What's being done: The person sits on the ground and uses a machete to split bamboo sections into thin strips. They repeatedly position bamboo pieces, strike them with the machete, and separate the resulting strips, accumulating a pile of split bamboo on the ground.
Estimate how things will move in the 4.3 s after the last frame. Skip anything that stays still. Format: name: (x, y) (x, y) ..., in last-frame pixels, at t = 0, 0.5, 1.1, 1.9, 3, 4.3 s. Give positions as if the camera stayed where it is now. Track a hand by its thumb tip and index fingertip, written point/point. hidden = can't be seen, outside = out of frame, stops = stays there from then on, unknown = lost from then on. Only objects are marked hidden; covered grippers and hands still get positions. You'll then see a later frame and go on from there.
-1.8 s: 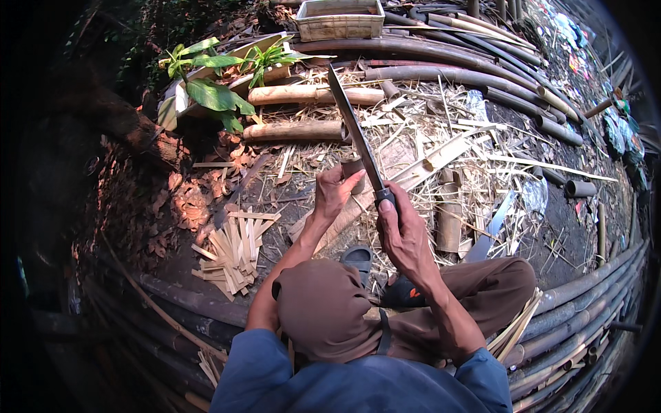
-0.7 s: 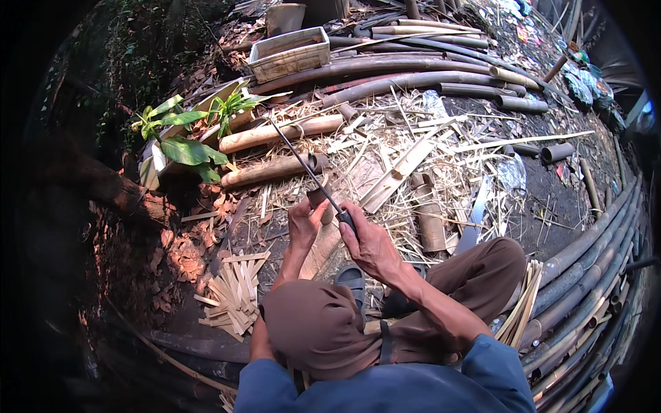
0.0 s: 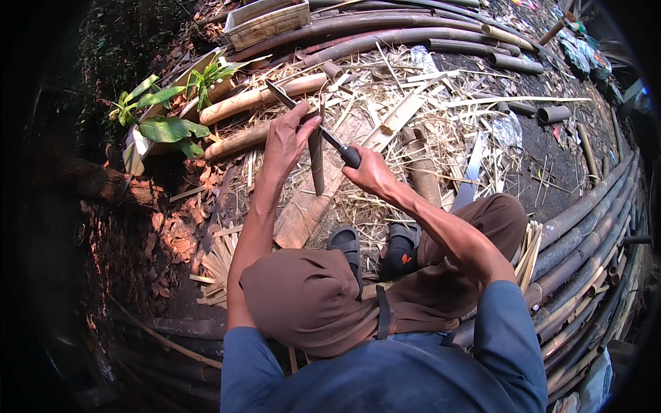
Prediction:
black-handled machete: (320, 129) (343, 186) (274, 193) (314, 197) (288, 197) (296, 192)
dark-skinned bamboo strip: (316, 155) (267, 173) (279, 186) (279, 185) (277, 176) (272, 186)
wide pale bamboo slat: (321, 129) (374, 134) stops
left hand: (319, 117)/(306, 120) (240, 143)/(238, 140) (222, 182)/(236, 183) (218, 184)/(235, 188) (219, 171)/(230, 176) (221, 184)/(229, 174)
right hand: (348, 167)/(351, 158) (357, 213)/(363, 210) (301, 222)/(309, 219) (322, 220)/(331, 223) (323, 217)/(331, 222) (310, 212)/(315, 213)

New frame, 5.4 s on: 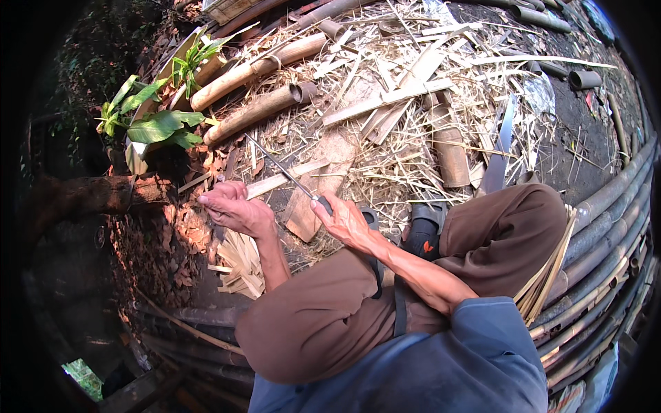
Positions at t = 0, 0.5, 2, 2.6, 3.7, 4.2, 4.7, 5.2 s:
black-handled machete: (292, 178) (327, 179) (346, 175) (343, 178) (343, 178) (346, 187) (304, 198) (330, 181)
dark-skinned bamboo strip: (268, 184) (267, 189) (272, 183) (273, 180) (262, 185) (274, 186) (278, 193) (277, 200)
left hand: (201, 197)/(230, 203) (198, 204)/(226, 208) (217, 176)/(230, 171) (211, 188)/(231, 191) (193, 202)/(218, 193) (200, 191)/(224, 199) (202, 206)/(234, 206) (205, 212)/(232, 213)
right hand: (315, 208)/(322, 207) (341, 199)/(350, 201) (359, 201)/(369, 207) (351, 203)/(359, 203) (359, 203)/(367, 206) (355, 207)/(365, 209) (335, 219)/(341, 216) (348, 209)/(357, 207)

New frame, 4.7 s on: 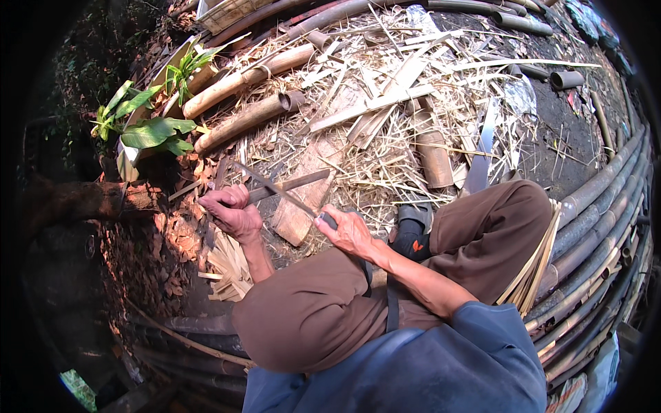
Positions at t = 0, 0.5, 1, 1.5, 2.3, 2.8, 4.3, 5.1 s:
black-handled machete: (292, 199) (317, 184) (327, 189) (320, 189) (338, 177) (331, 190) (310, 194) (325, 191)
dark-skinned bamboo strip: (268, 191) (267, 198) (268, 195) (266, 198) (278, 198) (272, 224) (268, 197) (266, 199)
left hand: (195, 201)/(226, 203) (199, 209)/(224, 211) (198, 209)/(224, 213) (196, 215)/(224, 215) (282, 196)/(284, 187) (210, 253)/(233, 221) (204, 210)/(226, 209) (203, 210)/(226, 210)
right hand: (322, 218)/(328, 216) (335, 210)/(344, 209) (341, 210)/(348, 213) (343, 209)/(349, 212) (354, 202)/(361, 206) (344, 210)/(355, 213) (338, 219)/(344, 218) (343, 216)/(350, 215)

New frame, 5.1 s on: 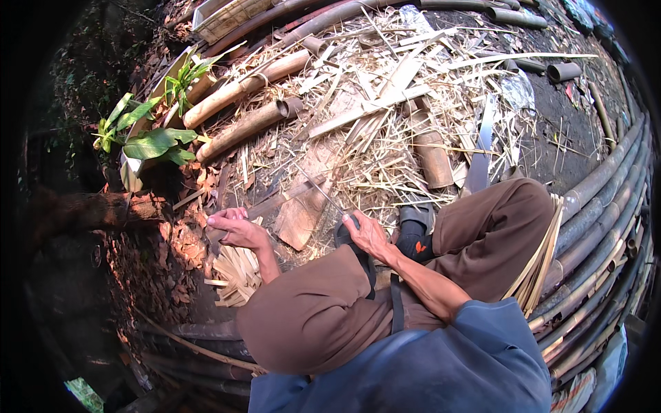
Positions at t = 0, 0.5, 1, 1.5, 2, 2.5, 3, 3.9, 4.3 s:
black-handled machete: (326, 195) (338, 193) (341, 195) (326, 134) (314, 134) (303, 144) (304, 149) (286, 165) (287, 142)
dark-skinned bamboo strip: (268, 205) (266, 203) (265, 199) (269, 172) (281, 159) (304, 158) (304, 159) (277, 177) (289, 171)
left hand: (206, 218)/(228, 217) (209, 211)/(230, 211) (209, 208)/(229, 199) (239, 160)/(250, 140) (262, 150)/(291, 138) (288, 152)/(313, 157) (290, 153)/(318, 154) (276, 38)/(271, 42) (276, 12)/(266, 3)
right hand: (345, 219)/(352, 218) (353, 216)/(362, 217) (355, 216)/(364, 218) (348, 190)/(349, 162) (352, 188)/(346, 164) (344, 193)/(335, 170) (345, 194)/(334, 173) (330, 198)/(320, 173) (334, 194)/(326, 169)

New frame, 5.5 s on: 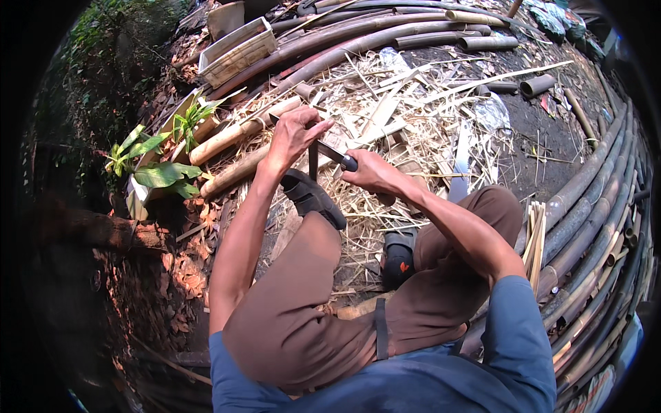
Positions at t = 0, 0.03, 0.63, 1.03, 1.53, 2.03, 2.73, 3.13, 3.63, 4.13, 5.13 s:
black-handled machete: (325, 151) (328, 149) (339, 149) (333, 162) (332, 159) (318, 148) (327, 179) (323, 180) (322, 186) (303, 202) (327, 199)
dark-skinned bamboo strip: (313, 155) (316, 154) (324, 135) (322, 139) (319, 142) (308, 148) (308, 149) (301, 148) (306, 148) (284, 165) (305, 171)
left hand: (328, 124)/(317, 124) (331, 122)/(319, 123) (336, 105)/(324, 112) (331, 110)/(320, 115) (323, 114)/(311, 121) (313, 117)/(304, 124) (313, 123)/(303, 132) (301, 129)/(294, 139) (318, 116)/(302, 115) (283, 137)/(267, 134) (297, 132)/(289, 138)
right hand: (345, 174)/(349, 167) (347, 172)/(350, 165) (355, 163)/(357, 158) (348, 178)/(348, 173) (346, 177)/(346, 167) (331, 170)/(336, 170) (341, 199)/(350, 194) (339, 199)/(347, 193) (339, 205)/(349, 207) (321, 227)/(320, 213) (340, 219)/(341, 211)

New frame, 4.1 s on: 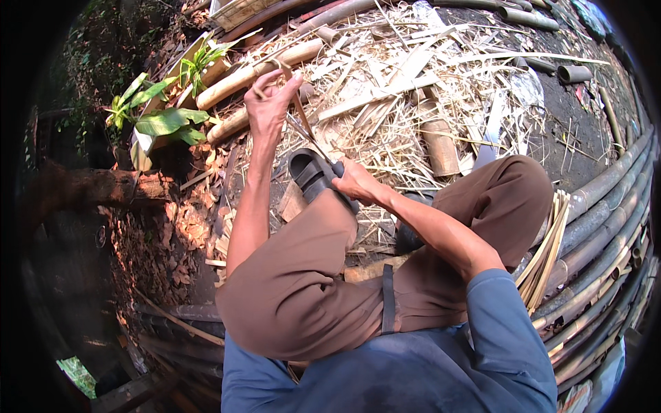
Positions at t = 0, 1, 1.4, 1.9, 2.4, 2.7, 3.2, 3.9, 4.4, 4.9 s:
black-handled machete: (318, 151) (345, 149) (338, 184) (343, 178) (334, 172) stops
dark-skinned bamboo strip: (301, 108) (324, 116) (271, 143) (260, 160) (265, 168) (271, 166) (280, 169) (287, 183) (275, 170) (219, 269)
left hand: (301, 77)/(283, 73) (318, 72)/(309, 78) (234, 115)/(236, 118) (204, 136)/(212, 141) (199, 147)/(219, 148) (211, 146)/(230, 149) (217, 145)/(233, 154) (208, 146)/(242, 151) (200, 135)/(229, 128) (219, 264)/(224, 262)
right hand: (336, 179)/(336, 165) (358, 172)/(360, 164) (350, 202)/(360, 201) (352, 186)/(362, 169) (331, 185)/(324, 156) (339, 186)/(333, 164) (341, 191)/(342, 180) (354, 216)/(365, 226) (347, 208)/(359, 220) (327, 195)/(337, 197)

